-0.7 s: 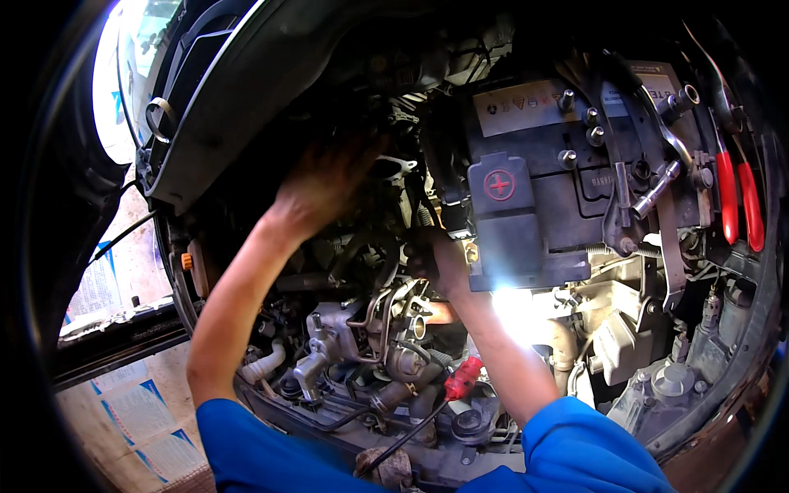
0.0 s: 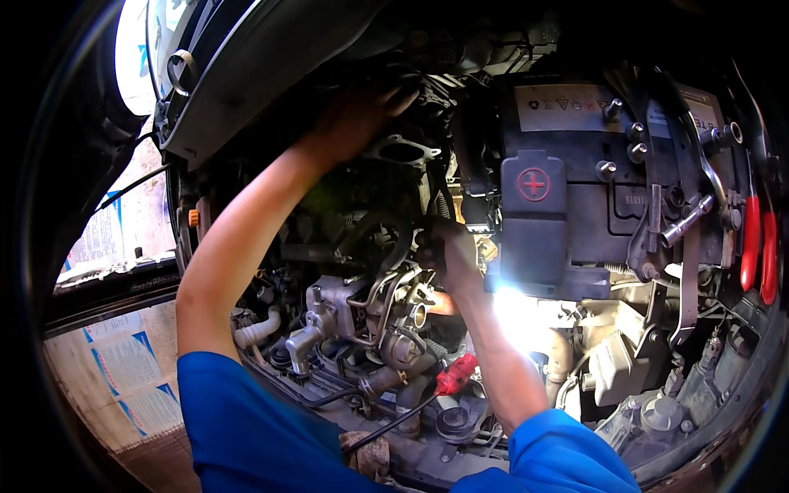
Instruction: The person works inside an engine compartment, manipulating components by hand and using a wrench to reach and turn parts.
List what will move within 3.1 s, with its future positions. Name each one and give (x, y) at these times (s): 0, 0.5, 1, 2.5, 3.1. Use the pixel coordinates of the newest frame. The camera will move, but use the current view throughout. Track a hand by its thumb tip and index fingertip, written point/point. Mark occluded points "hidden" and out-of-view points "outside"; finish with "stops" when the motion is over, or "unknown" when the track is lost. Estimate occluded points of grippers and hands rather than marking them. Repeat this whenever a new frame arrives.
black intake manifold with metal flange: (385, 166) (391, 162) (401, 159) (407, 160) (390, 164)
left hand: (384, 114)/(417, 92) (392, 143)/(416, 96) (393, 119)/(415, 98) (439, 148)/(425, 129) (407, 141)/(402, 131)
right hand: (431, 231)/(423, 228) (436, 228)/(428, 227) (444, 230)/(422, 222) (433, 228)/(422, 228) (420, 242)/(417, 234)

